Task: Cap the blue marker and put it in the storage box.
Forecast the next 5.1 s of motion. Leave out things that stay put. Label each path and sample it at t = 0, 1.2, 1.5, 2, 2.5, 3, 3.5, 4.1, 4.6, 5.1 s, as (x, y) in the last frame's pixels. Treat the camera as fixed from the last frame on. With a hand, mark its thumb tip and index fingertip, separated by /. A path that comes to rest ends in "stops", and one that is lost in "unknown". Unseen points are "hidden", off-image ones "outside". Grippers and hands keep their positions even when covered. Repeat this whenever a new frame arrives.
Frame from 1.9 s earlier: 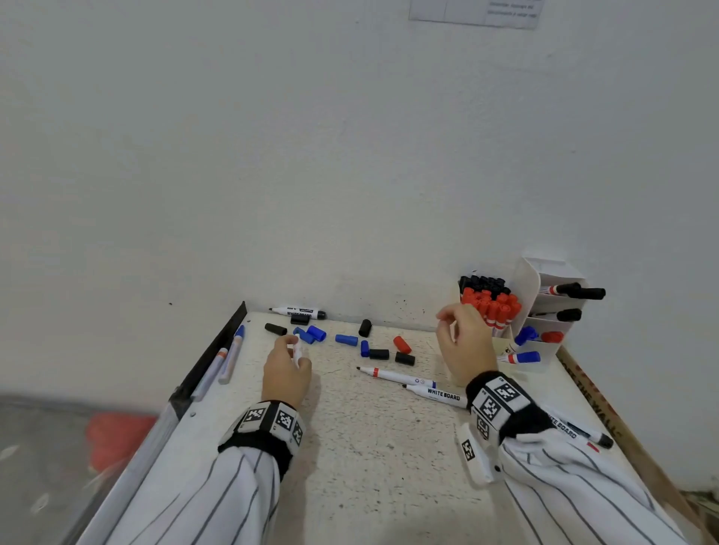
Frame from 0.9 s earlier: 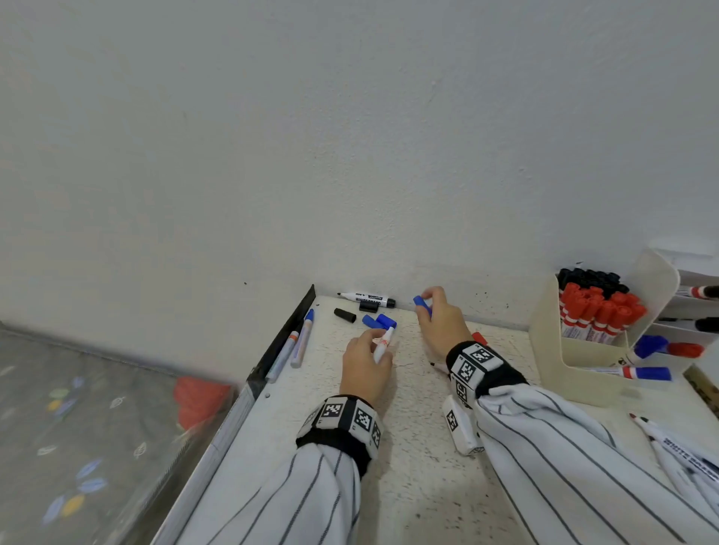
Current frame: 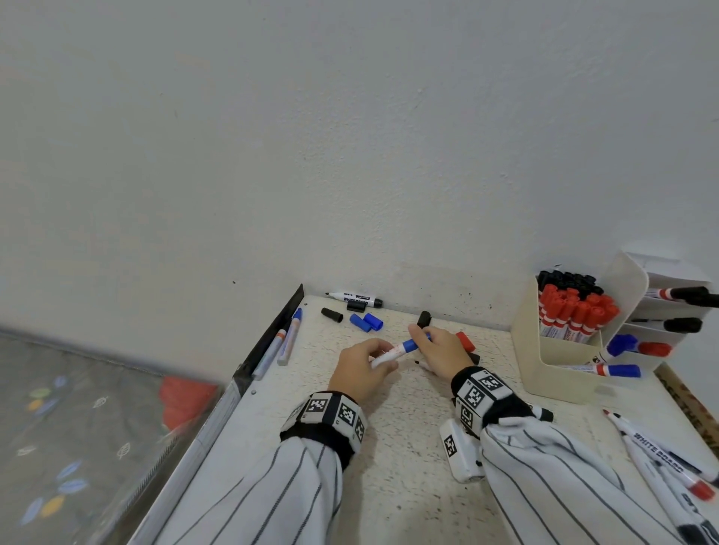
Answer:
white marker with blue tip: (390, 355) (386, 341) (385, 338) (388, 342) (436, 326) (601, 325) (595, 342) (562, 340) (549, 357) (549, 357)
blue marker cap: (413, 344) (420, 334) (415, 327) (418, 330) (467, 315) (635, 304) (596, 338) (567, 346) (545, 352) (545, 352)
white marker with blue neck: (290, 336) (290, 336) (290, 336) (300, 346) (329, 334) (393, 343) (396, 359) (388, 351) (353, 341) (351, 342)
left hand: (397, 359)/(397, 346) (351, 348)/(341, 333) (329, 364)/(304, 341) (305, 363)/(298, 361) (322, 354)/(320, 344) (393, 351)/(393, 357) (393, 354)/(394, 357) (389, 353)/(382, 350) (359, 346)/(350, 348) (355, 344)/(354, 352)
right hand: (410, 323)/(411, 345) (408, 326)/(415, 338) (404, 326)/(404, 330) (407, 325)/(409, 330) (456, 306)/(457, 314) (627, 299)/(621, 305) (596, 326)/(608, 335) (569, 346)/(566, 332) (450, 343)/(432, 338) (374, 335)/(360, 315)

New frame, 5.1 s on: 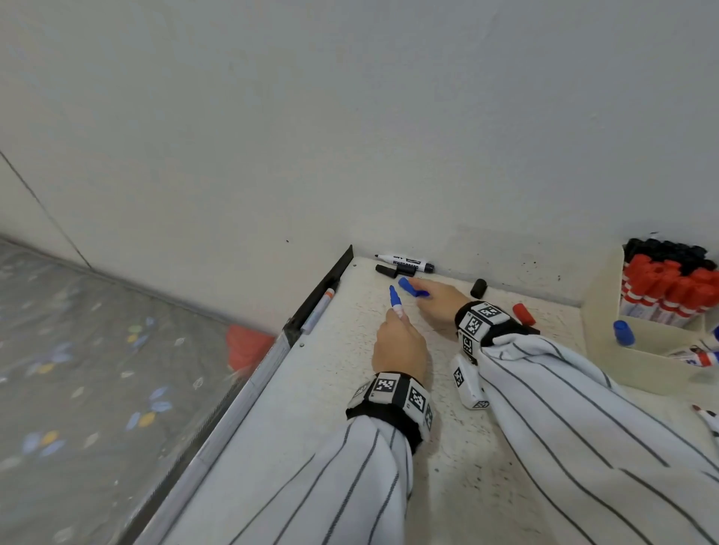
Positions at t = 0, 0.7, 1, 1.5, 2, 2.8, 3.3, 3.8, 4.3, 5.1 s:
white marker with blue neck: (397, 305) (425, 308) (459, 322) (474, 338) (473, 341) (614, 316) outside (691, 347) stops
blue marker cap: (410, 287) (453, 290) (481, 312) (499, 331) (493, 335) (650, 297) outside (706, 340) stops
white marker with red band and blue end: (492, 341) (492, 341) (492, 341) (492, 341) (492, 341) (492, 341) (492, 341) (482, 337) (438, 310) (396, 312)
left hand: (401, 307)/(400, 316) (414, 312)/(413, 303) (445, 322)/(449, 311) (464, 341)/(466, 331) (468, 343)/(468, 329) (455, 361)/(458, 337) (491, 350)/(491, 323) (476, 349)/(473, 336) (451, 279)/(449, 290) (408, 319)/(405, 317)
right hand: (422, 300)/(408, 279) (457, 292)/(442, 279) (482, 312)/(469, 304) (496, 333)/(487, 328) (497, 322)/(491, 334) (651, 299)/(651, 282) outside outside/(717, 324) (711, 329)/(705, 324) (651, 316)/(633, 315)

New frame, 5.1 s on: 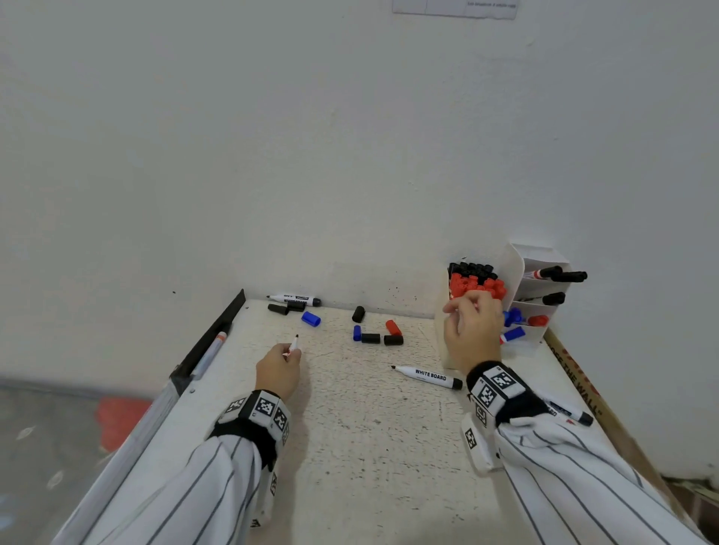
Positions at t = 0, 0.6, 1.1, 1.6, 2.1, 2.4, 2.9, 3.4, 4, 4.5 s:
white marker with red band and blue end: (292, 347) (311, 361) (313, 358) (333, 356) (347, 360) (343, 362) (354, 362) (352, 363) (348, 361) (324, 363)
dark blue marker cap: (357, 333) (357, 333) (346, 346) (364, 340) (357, 350) (358, 350) (363, 353) (354, 356) (352, 356) (355, 348)
white marker with black neck and red band: (209, 355) (209, 355) (209, 355) (209, 355) (209, 355) (209, 355) (209, 355) (209, 355) (209, 355) (220, 338)
left hand: (296, 347)/(295, 346) (301, 360)/(301, 362) (308, 361)/(308, 368) (320, 358)/(326, 346) (336, 363)/(342, 352) (331, 377)/(338, 357) (341, 359)/(345, 364) (345, 355)/(335, 385) (344, 353)/(341, 383) (244, 352)/(226, 334)
right hand: (457, 313)/(448, 314) (338, 352)/(344, 326) (344, 355)/(341, 340) (361, 341)/(359, 327) (359, 355)/(350, 343) (354, 336)/(359, 347) (364, 331)/(369, 355) (354, 331)/(362, 357) (350, 332)/(356, 358) (355, 322)/(363, 352)

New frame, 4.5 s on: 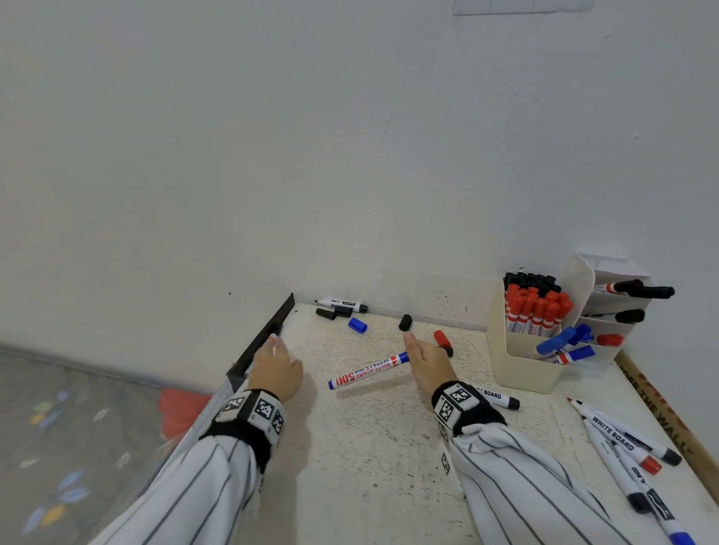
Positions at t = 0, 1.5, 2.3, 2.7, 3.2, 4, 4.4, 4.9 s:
white marker with red band and blue end: (368, 370) (543, 322) (539, 342) hidden hidden hidden hidden hidden
dark blue marker cap: (404, 357) (574, 297) (546, 330) (562, 334) stops
white marker with black neck and red band: (272, 339) (372, 356) (389, 371) (384, 365) (390, 377) (382, 361) (376, 359) (354, 349)
white whiteboard marker with black end: (495, 399) (495, 399) (495, 399) (467, 388) (480, 395) hidden hidden hidden
left hand: (294, 355)/(278, 335) (376, 368)/(367, 365) (392, 372)/(384, 365) (387, 364)/(380, 359) (394, 365)/(385, 361) (384, 359)/(379, 359) (379, 360)/(374, 363) (359, 355)/(354, 354)
right hand: (405, 331)/(413, 363) (568, 294)/(563, 290) (548, 341)/(544, 324) (476, 378)/(463, 373) (482, 417)/(472, 391) (449, 364)/(436, 346) (426, 363)/(414, 341) (419, 347)/(413, 336)

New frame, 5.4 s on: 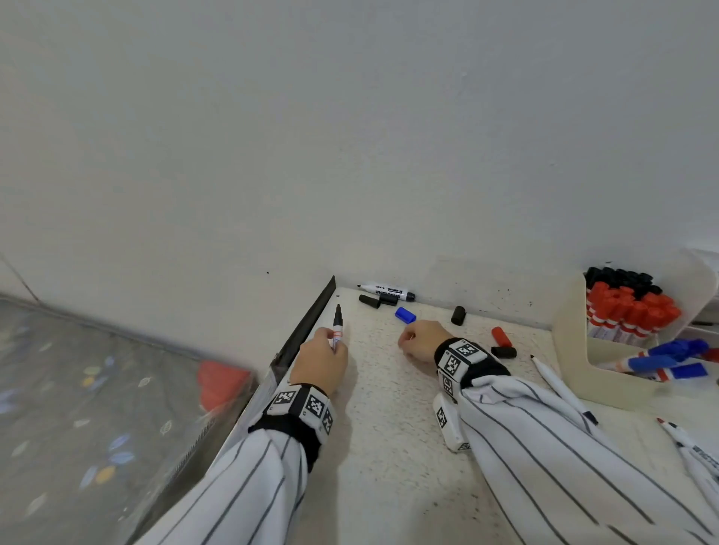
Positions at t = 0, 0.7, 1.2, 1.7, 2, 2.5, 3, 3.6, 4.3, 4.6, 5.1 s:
white marker with black neck and red band: (336, 330) (335, 336) (337, 331) (401, 348) (450, 377) (488, 395) (484, 403) outside outside outside outside
slim black marker cap: (370, 301) (362, 301) (373, 311) (429, 328) (478, 362) (507, 392) (507, 403) outside outside outside outside
white whiteboard marker with black end: (562, 389) (562, 389) (562, 389) (562, 389) (562, 389) (562, 389) (562, 389) (584, 400) (571, 393) (557, 379) (553, 385)
left hand: (338, 338)/(334, 336) (335, 341)/(333, 341) (336, 337)/(336, 339) (387, 352)/(395, 342) (454, 386)/(453, 367) (475, 392)/(480, 377) (489, 406)/(493, 399) (589, 418)/(573, 384) (595, 433)/(594, 405) (568, 409)/(551, 402) (539, 401)/(529, 396)
right hand: (406, 340)/(398, 342) (369, 320)/(364, 295) (371, 313)/(377, 311) (437, 327)/(437, 317) (479, 349)/(484, 364) (508, 375)/(519, 402) (508, 391)/(515, 413) outside outside outside outside

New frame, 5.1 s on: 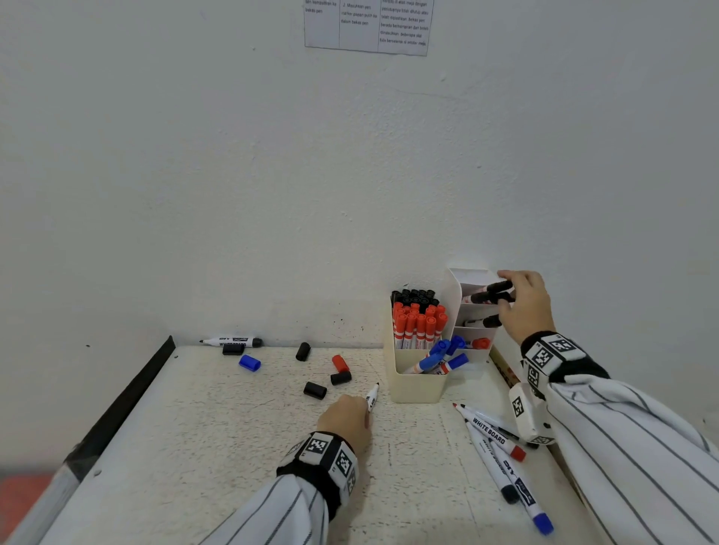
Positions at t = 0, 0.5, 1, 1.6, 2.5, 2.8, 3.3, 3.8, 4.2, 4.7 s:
white marker with black neck and red band: (490, 291) (488, 291) (506, 271) (495, 286) (478, 298) stops
slim black marker cap: (500, 287) (495, 290) (522, 260) (499, 283) hidden hidden hidden hidden hidden hidden
white whiteboard marker with black end: (371, 398) (371, 399) (371, 400) (361, 404) (344, 398) (326, 395) (266, 383) (273, 408) (279, 416) (281, 405)
wide black marker cap: (315, 390) (315, 390) (315, 390) (315, 390) (315, 390) (315, 390) (315, 390) (321, 398) (330, 396) (322, 385)
left hand: (364, 415)/(360, 412) (361, 421)/(361, 414) (361, 418)/(360, 414) (355, 425)/(353, 402) (346, 418)/(334, 389) (331, 414)/(318, 400) (266, 393)/(268, 408) (266, 415)/(269, 401) (274, 420)/(279, 408) (274, 411)/(281, 398)
right hand: (505, 302)/(499, 274) (494, 298)/(486, 281) (518, 260)/(521, 252) (495, 284)/(498, 273) (490, 310)/(484, 277) (487, 316)/(479, 283) (370, 352)/(359, 351) (319, 418)/(314, 397) (330, 402)/(319, 390) (328, 391)/(316, 380)

